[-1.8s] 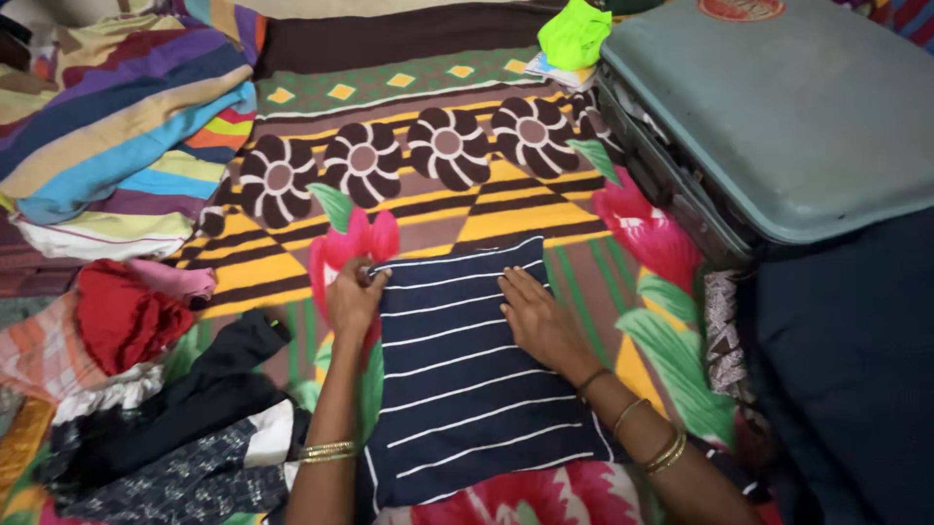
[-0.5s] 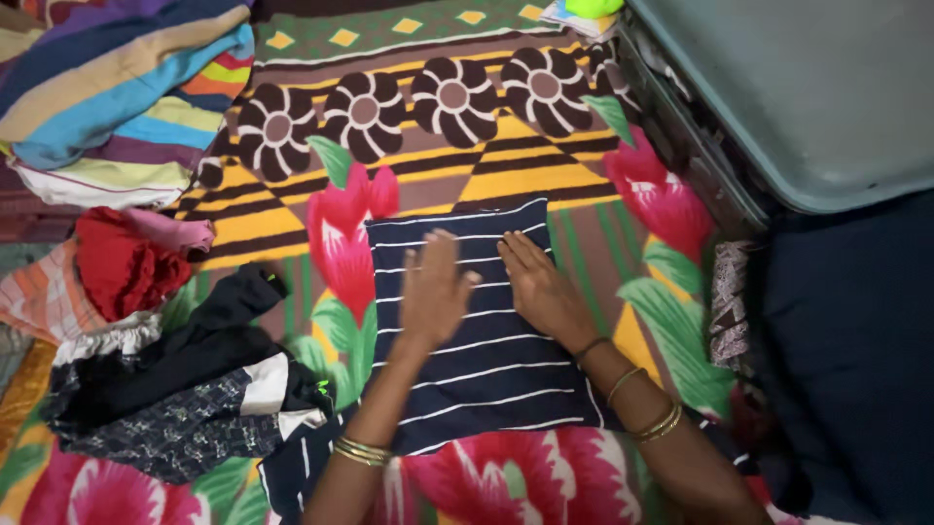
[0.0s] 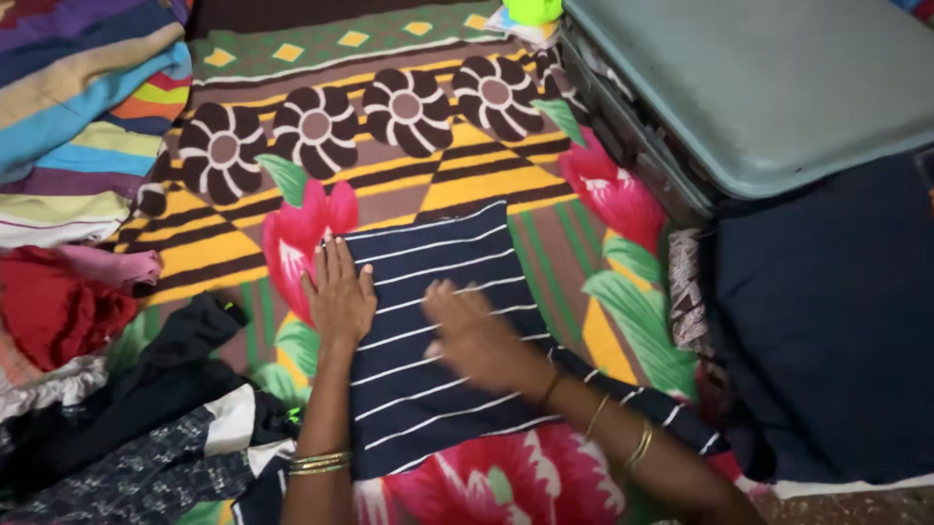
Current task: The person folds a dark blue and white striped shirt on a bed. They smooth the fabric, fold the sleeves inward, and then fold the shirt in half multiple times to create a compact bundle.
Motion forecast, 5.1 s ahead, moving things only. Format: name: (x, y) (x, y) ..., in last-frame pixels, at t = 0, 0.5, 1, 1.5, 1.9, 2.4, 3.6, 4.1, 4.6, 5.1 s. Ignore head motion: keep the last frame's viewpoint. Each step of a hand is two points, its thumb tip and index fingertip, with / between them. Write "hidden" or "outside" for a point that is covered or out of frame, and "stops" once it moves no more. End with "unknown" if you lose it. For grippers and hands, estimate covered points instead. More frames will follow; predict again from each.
left hand: (367, 265)/(336, 237) (366, 276)/(347, 253) (549, 466)/(564, 406) (550, 455)/(568, 415) (576, 429)/(580, 396) (535, 321)/(543, 328) (528, 340)/(530, 342) (530, 347)/(528, 351) (512, 375)/(524, 344) (507, 337)/(520, 340)
right hand: (439, 345)/(438, 316) (538, 273)/(538, 242) (637, 448)/(635, 394) (704, 397)/(699, 359) (622, 362)/(664, 318) (591, 342)/(558, 303) (568, 319)/(560, 306) (545, 359)/(533, 337) (564, 327)/(557, 318) (545, 348)/(543, 333)

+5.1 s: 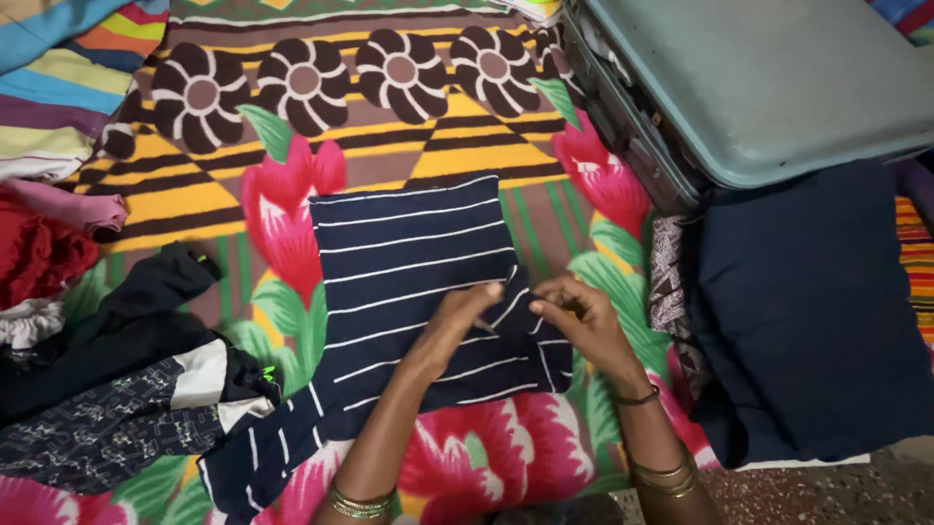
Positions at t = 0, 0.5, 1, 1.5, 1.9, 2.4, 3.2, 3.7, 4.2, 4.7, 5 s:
left hand: (496, 299)/(507, 304) (508, 312)/(481, 301) (488, 285)/(475, 286) (489, 302)/(473, 297) (510, 308)/(511, 286) (572, 409)/(581, 327) (549, 355)/(548, 343) (555, 382)/(550, 373) outside/(511, 503) (231, 488)/(188, 492) (323, 490)/(318, 459)
right hand: (532, 311)/(531, 297) (526, 308)/(534, 293) (529, 310)/(535, 297) (550, 280)/(539, 274) (540, 309)/(539, 296) (764, 356)/(839, 335) (680, 393)/(672, 371) (760, 331)/(749, 316) (626, 398)/(612, 373) (479, 416)/(466, 402) (464, 433)/(452, 418)

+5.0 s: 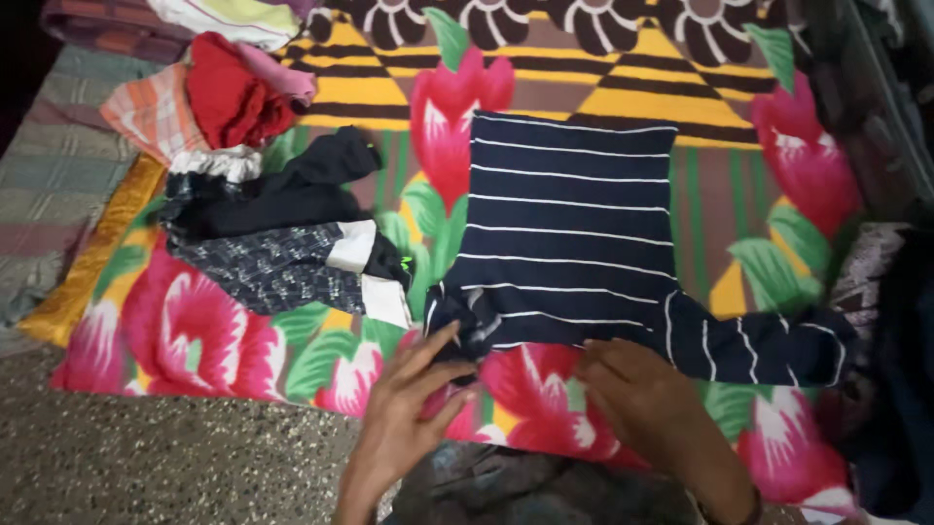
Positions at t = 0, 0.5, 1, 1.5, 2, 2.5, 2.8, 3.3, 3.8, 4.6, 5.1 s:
left hand: (448, 390)/(451, 362) (464, 344)/(439, 316) (492, 375)/(482, 353) (474, 378)/(486, 344) (478, 408)/(466, 366) (270, 357)/(252, 360) (250, 328)/(231, 332) (511, 372)/(513, 338) (521, 279)/(517, 267) (523, 338)/(536, 313) (509, 405)/(513, 348)
right hand: (591, 391)/(584, 372) (579, 388)/(572, 371) (504, 353)/(485, 318) (518, 371)/(509, 357) (528, 358)/(522, 349) (592, 335)/(582, 314) (646, 382)/(646, 343) (622, 354)/(621, 326) (628, 295)/(635, 279) (628, 362)/(625, 332) (614, 394)/(621, 353)

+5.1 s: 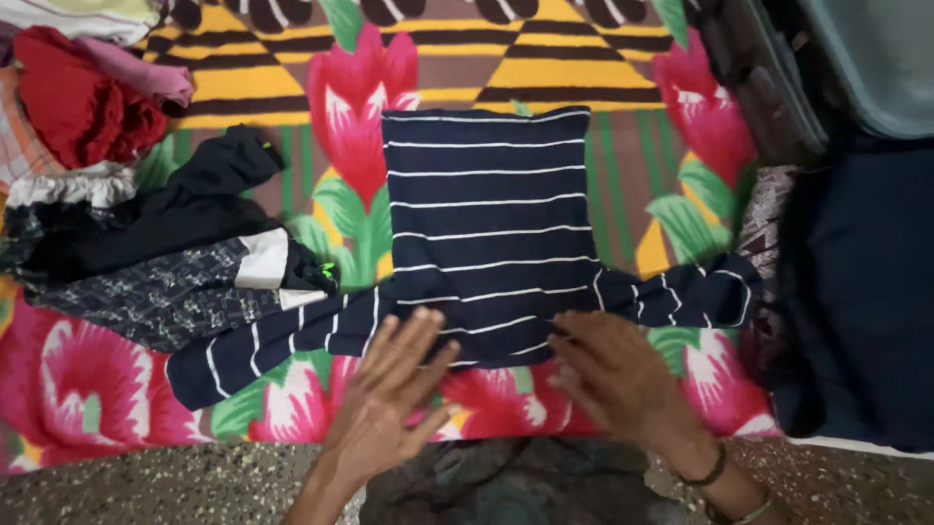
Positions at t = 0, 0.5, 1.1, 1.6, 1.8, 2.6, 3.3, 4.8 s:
navy shirt with white stripes: (490, 245) (492, 246) (482, 239) (477, 246) (488, 221) (494, 250) (495, 235) (516, 236)
left hand: (454, 408)/(450, 348) (346, 367)/(358, 363) (486, 382)/(479, 321) (493, 366)/(490, 331) (514, 377)/(512, 332) (611, 443)/(636, 425) (633, 425)/(649, 381) (709, 316)/(704, 303)
right hand: (555, 378)/(556, 337) (589, 332)/(596, 306) (399, 200)/(383, 149) (391, 126)/(376, 76) (490, 117)/(476, 65) (584, 138)/(600, 91) (678, 349)/(682, 340) (727, 333)/(718, 310)

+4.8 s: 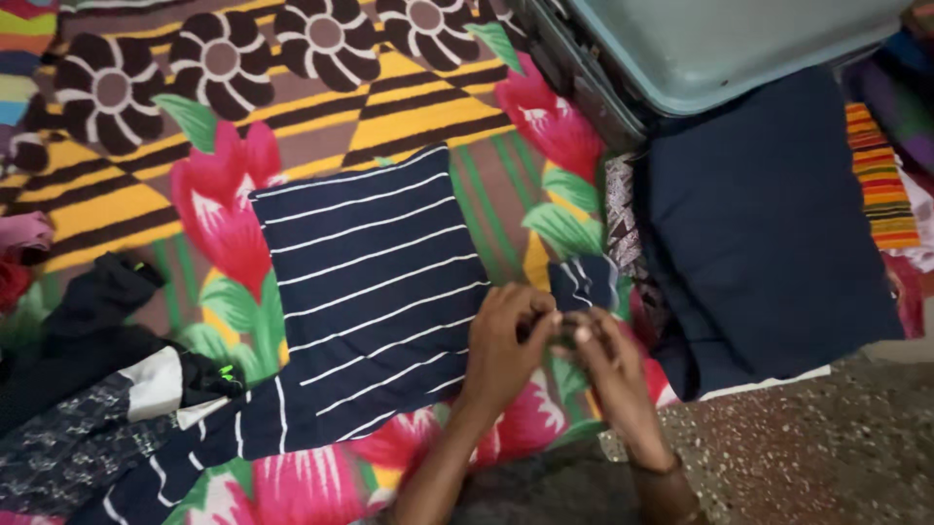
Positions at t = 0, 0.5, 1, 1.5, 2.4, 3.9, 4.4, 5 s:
navy shirt with white stripes: (376, 299) (375, 303) (378, 305) (366, 304) (378, 302) (375, 310) (370, 305) (367, 316)
left hand: (554, 322)/(547, 313) (535, 305)/(521, 262) (658, 314)/(669, 278) (516, 340)/(515, 315) (611, 293)/(595, 304) (633, 311)/(649, 271) (529, 379)/(501, 321) (508, 389)/(502, 355)
right hand: (582, 329)/(573, 310) (584, 306)/(574, 293) (649, 315)/(670, 287) (723, 296)/(742, 297) (683, 290)/(700, 281) (712, 341)/(739, 341) (726, 310)/(742, 313) (612, 261)/(626, 238)

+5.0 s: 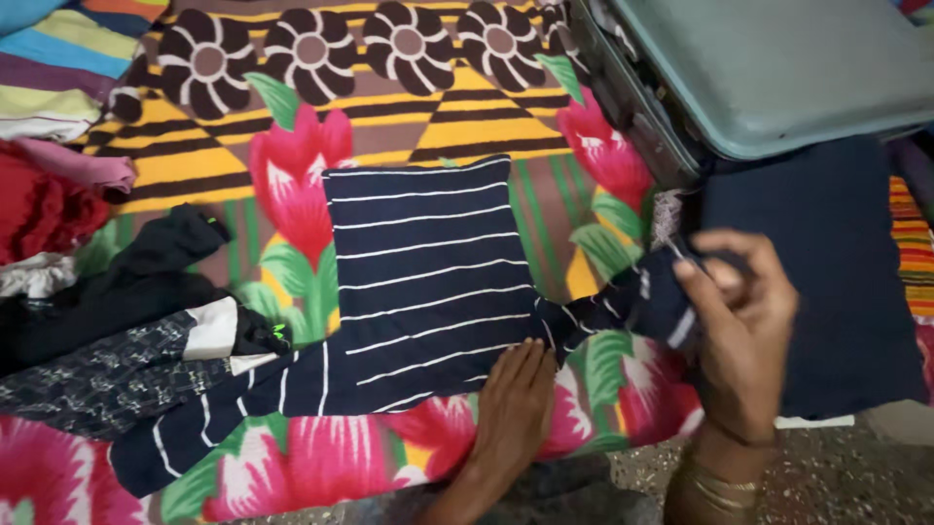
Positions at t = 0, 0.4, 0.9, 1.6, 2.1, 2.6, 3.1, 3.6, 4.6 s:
navy shirt with white stripes: (432, 292) (428, 295) (419, 291) (426, 293) (423, 293) (434, 293) (451, 291) (443, 293) (439, 293)
left hand: (548, 387)/(547, 353) (532, 395)/(524, 363) (531, 391)/(519, 347) (532, 377)/(525, 350) (523, 374)/(518, 352) (530, 373)/(526, 352) (476, 213)/(470, 183) (469, 199)/(463, 195) (464, 216)/(447, 212)
right hand: (684, 270)/(702, 250) (540, 181)/(543, 159) (525, 228)/(522, 220) (473, 221)/(450, 201) (484, 198)/(477, 194) (515, 187)/(503, 180) (517, 196)/(511, 186) (505, 186)/(501, 182) (489, 234)/(483, 205)

